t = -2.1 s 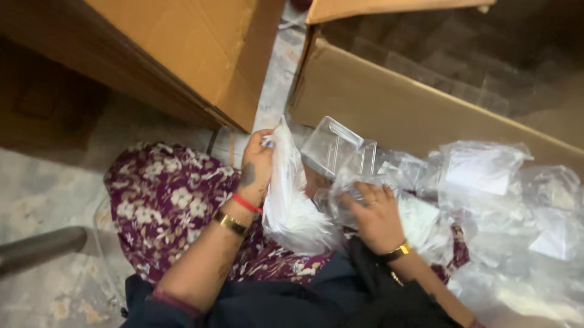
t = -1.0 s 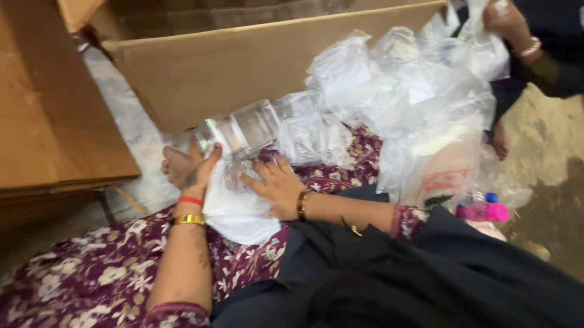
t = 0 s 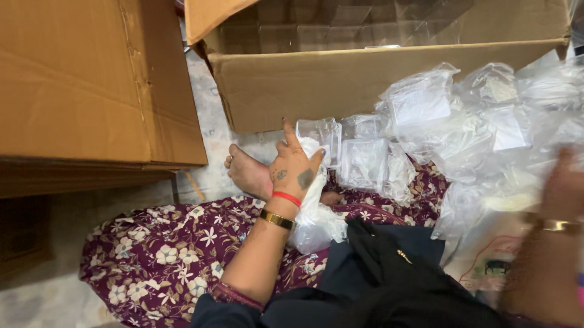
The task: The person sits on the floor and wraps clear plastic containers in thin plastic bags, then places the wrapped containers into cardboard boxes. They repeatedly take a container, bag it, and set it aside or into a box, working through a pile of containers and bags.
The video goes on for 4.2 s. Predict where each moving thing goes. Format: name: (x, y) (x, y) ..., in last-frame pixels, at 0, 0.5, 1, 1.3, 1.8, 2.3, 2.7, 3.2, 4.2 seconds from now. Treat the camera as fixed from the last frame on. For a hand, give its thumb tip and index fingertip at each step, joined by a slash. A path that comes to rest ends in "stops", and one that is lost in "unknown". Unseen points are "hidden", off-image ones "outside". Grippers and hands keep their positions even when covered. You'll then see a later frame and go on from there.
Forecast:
bundle of thin white plastic bags: (313, 208) (289, 220) (292, 219) (299, 217) (309, 213) (312, 212) (308, 215) (302, 217) (230, 217)
plastic-wrapped packet of white lids: (370, 166) (370, 161) (482, 213) (450, 226) hidden hidden hidden hidden hidden
clear square plastic container: (319, 141) (322, 144) (322, 144) (322, 144) (333, 144) (335, 144) (315, 151) (315, 148) (298, 147)
clear square plastic container: (302, 146) (305, 148) (305, 148) (305, 148) (317, 147) (318, 144) (298, 150) (298, 147) (284, 153)
left hand: (326, 152)/(282, 119) (291, 170)/(261, 147) (276, 167)/(261, 158) (286, 156)/(256, 152) (305, 157)/(280, 149) (311, 152)/(295, 148) (290, 152)/(280, 153) (296, 159)/(281, 147) (209, 210)/(200, 196)
right hand: (498, 150)/(533, 130) (374, 188)/(378, 157) (479, 241)/(497, 204) (439, 167)/(422, 147) (393, 164)/(387, 159) (350, 115)/(322, 129) (327, 122)/(303, 132) (341, 121)/(322, 129) (248, 226)/(221, 181)

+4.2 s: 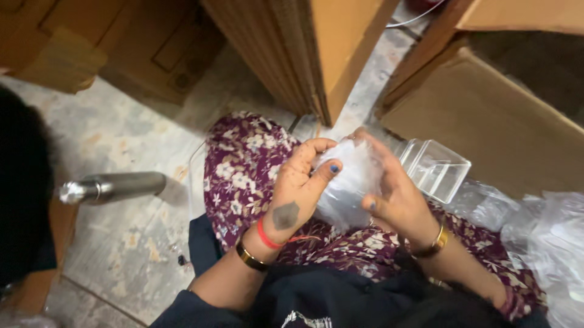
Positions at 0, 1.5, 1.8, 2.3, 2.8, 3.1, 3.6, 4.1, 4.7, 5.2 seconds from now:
bundle of thin white plastic bags: (349, 180) (328, 183) (335, 196) (337, 194) (338, 190) (345, 186) (432, 219) (416, 232) (417, 236) (417, 225)
thin clear plastic bag: hidden hidden hidden hidden hidden (318, 171) (320, 180) (375, 222) (375, 226) (379, 226)
left hand: (339, 162)/(338, 145) (322, 246)/(324, 217) (323, 232)/(298, 181) (323, 219)/(291, 173) (340, 189)/(302, 144) (352, 175)/(334, 145) (307, 167)/(328, 168) (375, 194)/(382, 184) (375, 186)/(387, 155) (375, 188)/(369, 181)
right hand: (366, 201)/(360, 147) (339, 170)/(348, 139) (358, 149)/(340, 146) (352, 151)/(343, 142) (355, 164)/(345, 147) (345, 187)/(352, 155) (471, 198)/(455, 167) (400, 231)/(415, 208) (410, 228)/(406, 217) (403, 214)/(410, 194)

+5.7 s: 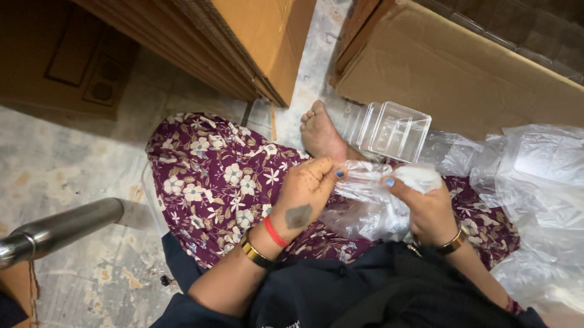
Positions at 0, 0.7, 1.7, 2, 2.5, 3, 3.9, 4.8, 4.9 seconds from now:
bundle of thin white plastic bags: (401, 193) (392, 194) (400, 185) (396, 189) (430, 189) (453, 171) (411, 219) (467, 217) (431, 184)
clear square plastic container: (401, 132) (401, 132) (401, 132) (401, 132) (401, 132) (403, 149) hidden hidden hidden
thin clear plastic bag: (360, 200) (353, 210) (372, 221) (364, 208) (374, 196) (417, 169) hidden hidden hidden
left hand: (344, 172)/(345, 171) (337, 159)/(346, 163) (351, 174)/(353, 169) (338, 163)/(344, 165) (335, 125)/(342, 124) (369, 114)/(369, 101) (373, 175)/(383, 161) (388, 150)/(386, 122) (404, 173)/(405, 131)
right hand: (386, 185)/(384, 180) (381, 184)/(373, 178) (382, 179)/(378, 164) (373, 187)/(371, 172) (417, 181)/(411, 173) (445, 151)/(439, 140) (420, 215)/(411, 183) (490, 186)/(478, 174) (460, 142)/(436, 136)

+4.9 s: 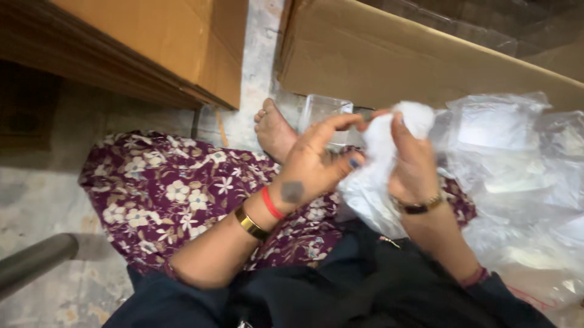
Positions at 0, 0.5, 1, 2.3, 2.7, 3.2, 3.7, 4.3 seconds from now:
bundle of thin white plastic bags: (383, 169) (356, 166) (355, 169) (365, 185) (347, 177) (343, 178) (369, 194) hidden
clear square plastic container: (328, 114) (328, 114) (328, 114) (328, 114) (323, 127) (335, 131) (328, 147) hidden
thin clear plastic bag: hidden hidden (341, 161) (342, 159) (344, 131) (348, 136) (329, 166) hidden
left hand: (354, 162)/(348, 120) (327, 136)/(319, 122) (324, 137)/(315, 126) (290, 94)/(293, 94) (300, 106)/(295, 102) (306, 112)/(310, 103) (309, 99)/(311, 108) (328, 97)/(327, 91)
right hand: (403, 124)/(382, 121) (382, 119)/(361, 121) (361, 130)/(363, 124) (366, 153)/(360, 150) (347, 110)/(345, 110) (346, 113)/(341, 115) (363, 152)/(357, 152) (514, 270)/(521, 261)

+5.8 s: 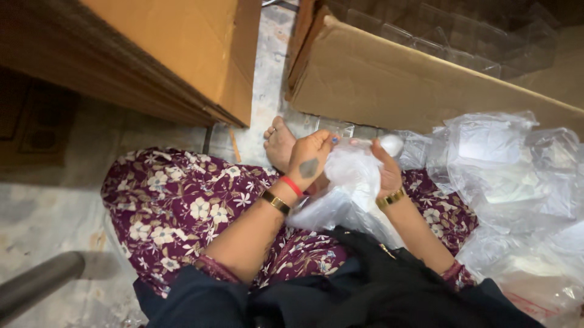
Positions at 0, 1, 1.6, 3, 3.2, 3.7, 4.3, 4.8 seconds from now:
bundle of thin white plastic bags: (356, 187) (347, 188) (355, 207) hidden hidden (405, 159) (304, 66) (302, 74)
clear square plastic container: (333, 132) (337, 139) (341, 171) hidden hidden hidden hidden hidden
thin clear plastic bag: (345, 178) (343, 148) (345, 171) hidden hidden hidden hidden hidden
large open cardboard box: (433, 64) (433, 64) (433, 64) (433, 64) (433, 64) (433, 64) outside (425, 3)
left hand: (332, 138)/(333, 142) (315, 123)/(308, 120) (312, 150)/(314, 145) (295, 143)/(293, 133) (321, 156)/(314, 145) (388, 170)/(396, 110) (298, 68)/(292, 21) (285, 77)/(291, 46)
right hand: (373, 145)/(351, 151) (346, 145)/(347, 143) (353, 153)/(347, 155) (529, 286)/(521, 252) (517, 265)/(506, 232) (410, 132)/(411, 125) (324, 38)/outside outside

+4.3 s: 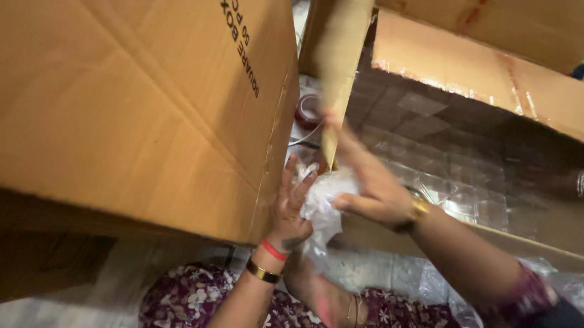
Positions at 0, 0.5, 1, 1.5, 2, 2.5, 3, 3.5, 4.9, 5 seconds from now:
bundle of thin white plastic bags: (321, 205) (319, 207) (322, 204) (332, 194) (331, 195) (331, 196) (332, 196) (336, 201) (326, 190) (326, 186)
large open cardboard box: (447, 169) (418, 159) (434, 154) (442, 143) (450, 153) (444, 141) (449, 144) (435, 134) (425, 173) (425, 178)
stack of clear plastic containers: hidden hidden hidden hidden hidden (432, 104) (455, 69) (403, 48) (471, 250) (434, 290)
left hand: (316, 204)/(312, 175) (304, 208)/(310, 187) (305, 207)/(314, 185) (314, 196)/(323, 176) (315, 202)/(323, 177) (319, 200)/(322, 177) (319, 202)/(323, 177) (319, 206)/(323, 183) (307, 195)/(319, 175) (310, 191)/(320, 169)
right hand: (338, 200)/(345, 126) (359, 131)/(358, 136) (400, 95)/(407, 87) (393, 117)/(398, 100) (441, 80)/(467, 63) (417, 92)/(434, 76) (443, 64)/(491, 31) (386, 77)/(438, 24) (454, 299)/(509, 243) (423, 317)/(457, 259)

